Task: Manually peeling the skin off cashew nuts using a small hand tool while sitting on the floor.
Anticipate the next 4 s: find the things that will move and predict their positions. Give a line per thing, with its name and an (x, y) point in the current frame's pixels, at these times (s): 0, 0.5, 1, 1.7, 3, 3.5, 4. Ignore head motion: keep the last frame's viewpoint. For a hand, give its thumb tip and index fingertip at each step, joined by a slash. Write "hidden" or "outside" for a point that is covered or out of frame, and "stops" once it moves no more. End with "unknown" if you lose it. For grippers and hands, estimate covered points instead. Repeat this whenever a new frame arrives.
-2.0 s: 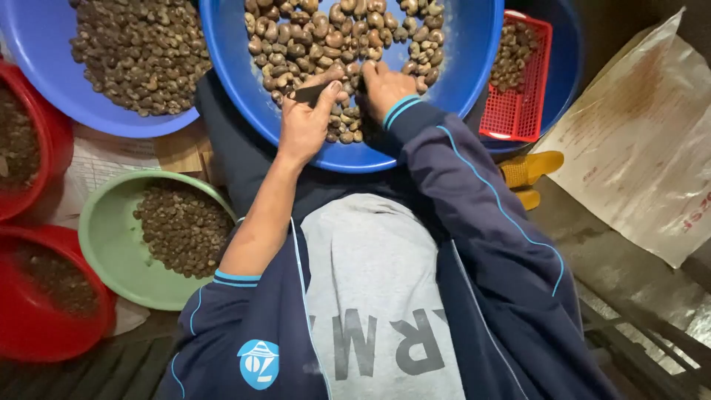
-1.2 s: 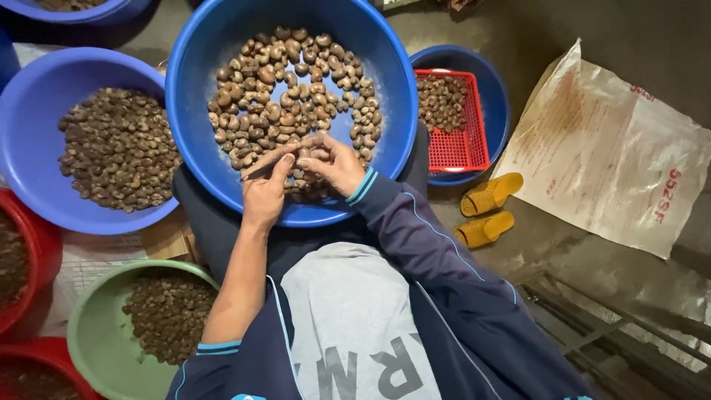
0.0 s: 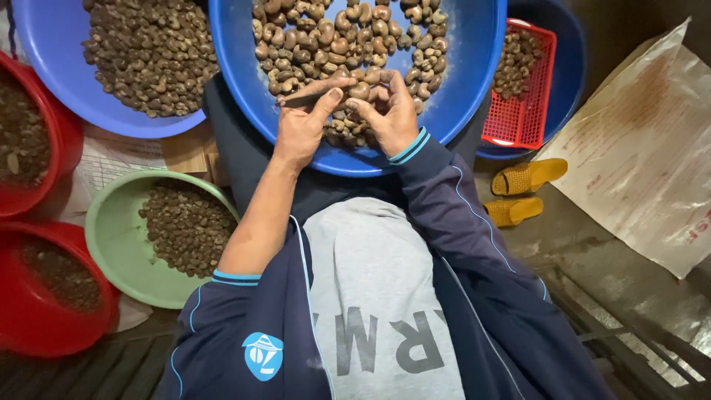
small dark peeling knife: (304, 100) (299, 97) (306, 91) (307, 95) (312, 107) (317, 110) (310, 102)
brown cashew nut: (358, 90) (412, 76) hidden hidden hidden hidden hidden
brown cashew nut: hidden hidden hidden hidden (358, 97) (366, 100) (496, 83)
left hand: (339, 95)/(349, 86) (334, 92)/(340, 80) (338, 88)/(344, 78) (336, 89)/(343, 78) (347, 104)/(354, 95) (352, 112)/(359, 101) (341, 98)/(347, 87)
right hand: (354, 106)/(367, 79) (397, 86)/(416, 67) (505, 69)/(524, 53) (398, 83)/(404, 61) (358, 114)/(362, 89) (361, 112)/(371, 89) (477, 82)/(497, 69)

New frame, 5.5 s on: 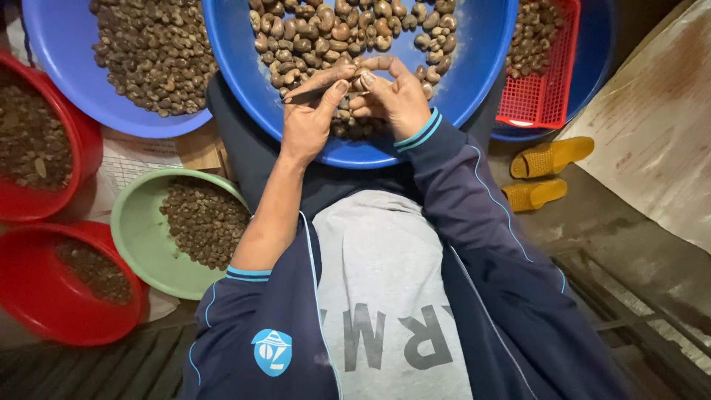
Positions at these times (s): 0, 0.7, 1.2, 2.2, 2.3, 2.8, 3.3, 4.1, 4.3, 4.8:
left hand: (345, 88)/(352, 74) (346, 89)/(352, 74) (347, 91)/(353, 76) (340, 88)/(346, 77) (345, 91)/(351, 79) (346, 89)/(351, 76) (350, 91)/(355, 76) (336, 86)/(340, 74) stops
right hand: (367, 81)/(366, 66) (371, 85)/(367, 62) (360, 99)/(364, 68) (357, 102)/(362, 70) (356, 101)/(360, 66) (355, 99)/(361, 65) (371, 87)/(356, 69) (559, 54)/(577, 35) (431, 35)/(437, 13) (400, 50)/(396, 31)

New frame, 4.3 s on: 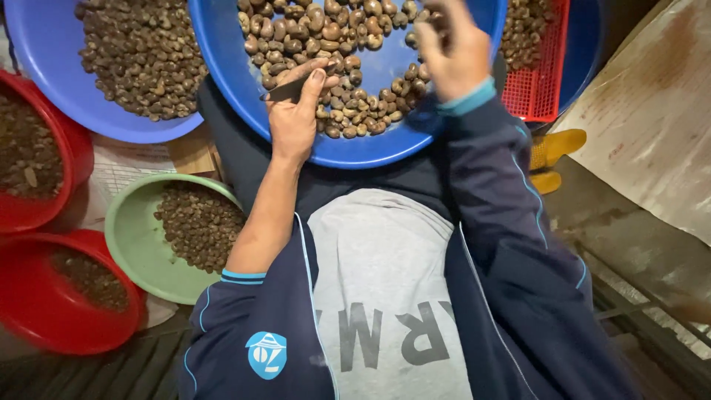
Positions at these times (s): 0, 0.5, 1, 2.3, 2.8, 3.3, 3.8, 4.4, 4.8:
small dark peeling knife: (289, 90) (290, 91) (295, 97) (290, 98) (292, 96) (301, 102) (301, 104) (295, 102) (292, 97)
brown cashew nut: hidden hidden (351, 71) (342, 76) (349, 75) (346, 78) (350, 75) (352, 77) (504, 33)
left hand: (319, 77)/(322, 65) (320, 80)/(324, 65) (331, 84)/(334, 70) (328, 84)/(333, 68) (329, 85)/(334, 69) (337, 92)/(342, 77) (338, 92)/(341, 77) (331, 88)/(335, 73) (327, 84)/(329, 69)
right hand: (417, 24)/(423, 2) (389, 43)/(384, 23) (355, 80)/(344, 65) (352, 86)/(355, 76) (361, 83)/(357, 74) (355, 86)/(344, 72) (363, 84)/(348, 69) (362, 88)/(351, 67) (500, 47)/(514, 30)

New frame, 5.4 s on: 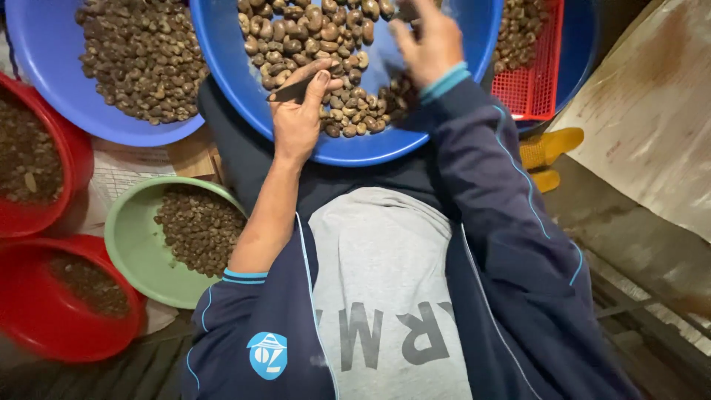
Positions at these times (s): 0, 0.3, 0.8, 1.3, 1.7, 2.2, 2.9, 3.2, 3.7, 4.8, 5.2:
small dark peeling knife: (293, 91) (291, 92) (288, 98) (293, 102) (293, 102) (289, 99) (291, 94) (293, 96) (291, 96) (288, 97) (278, 97)
brown cashew nut: hidden hidden (350, 62) (346, 76) (346, 79) (344, 82) (341, 80) (341, 78) (347, 70) hidden hidden
left hand: (324, 78)/(328, 64) (322, 80)/(324, 67) (325, 83)/(331, 69) (333, 90)/(339, 78) (336, 93)/(342, 79) (327, 86)/(332, 74) (328, 83)/(333, 70) (333, 86)/(336, 73) (328, 85)/(333, 73) (321, 85)/(324, 69) (298, 80)/(301, 60)
right hand: (397, 23)/outside (375, 37)/(372, 19) (358, 74)/(356, 47) (351, 91)/(352, 62) (347, 95)/(350, 62) (345, 97)/(354, 69) (344, 95)/(351, 69) (345, 92)/(347, 67) (358, 76)/(354, 69) (568, 63)/(587, 51) (363, 56)/(363, 36)

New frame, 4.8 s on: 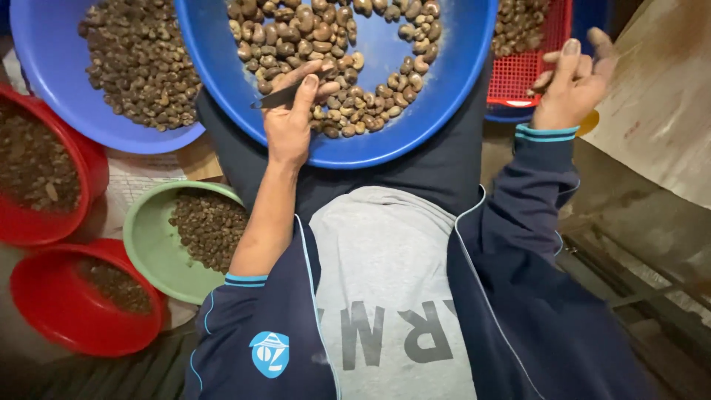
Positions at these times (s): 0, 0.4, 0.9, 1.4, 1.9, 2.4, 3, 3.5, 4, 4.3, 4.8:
small dark peeling knife: (280, 97) (271, 96) (274, 103) (280, 102) (280, 110) (286, 114) (287, 115) (291, 114) (295, 115) (291, 115) (292, 110)
brown cashew nut: hidden hidden hidden (334, 70) (328, 83) (337, 79) (340, 78) (344, 94) (346, 98) (346, 96) (345, 90)
left hand: (313, 82)/(316, 66) (289, 78)/(292, 57) (291, 84)/(295, 60) (298, 88)/(302, 70) (307, 94)/(314, 78) (316, 100)/(319, 82) (315, 100)/(321, 79) (322, 102)/(327, 87) (330, 107)/(336, 95) (323, 106)/(330, 93) (325, 101)/(331, 87)
right hand: (576, 45)/(597, 31) (357, 49)/(356, 28) (343, 78)/(338, 59) (346, 76)/(348, 67) (339, 92)/(341, 80) (349, 83)/(341, 67) (349, 86)/(332, 73) (349, 110)/(343, 80) (346, 108)/(346, 82) (345, 109)/(344, 83) (345, 104)/(345, 75)

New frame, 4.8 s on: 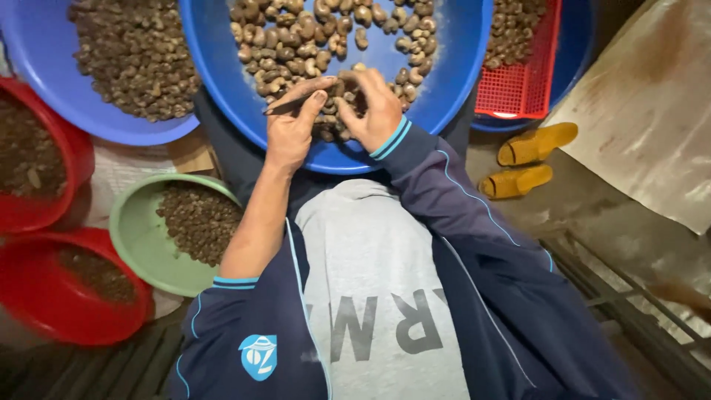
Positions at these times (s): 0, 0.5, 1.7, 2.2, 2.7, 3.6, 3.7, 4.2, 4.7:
small dark peeling knife: (289, 106) (283, 108) (253, 105) (286, 111) (283, 107) (277, 101) (275, 100) (270, 96) (270, 97)
brown cashew nut: (342, 88) (372, 71) hidden hidden hidden hidden hidden hidden hidden
brown cashew nut: hidden hidden hidden (334, 80) (333, 87) (369, 72) (422, 60) hidden hidden
left hand: (323, 98)/(329, 85) (317, 95)/(321, 82) (276, 84)/(276, 64) (315, 97)/(321, 80) (315, 95)/(322, 84) (305, 89)/(308, 76) (305, 88)/(307, 76) (297, 81)/(301, 66) (296, 83)/(300, 67)
right hand: (342, 102)/(343, 73) (370, 89)/(377, 61) (323, 76)/(314, 59) (340, 93)/(336, 66) (336, 102)/(333, 75) (364, 87)/(366, 60) (413, 71)/(426, 43) (419, 69)/(426, 47) (334, 99)/(327, 81)

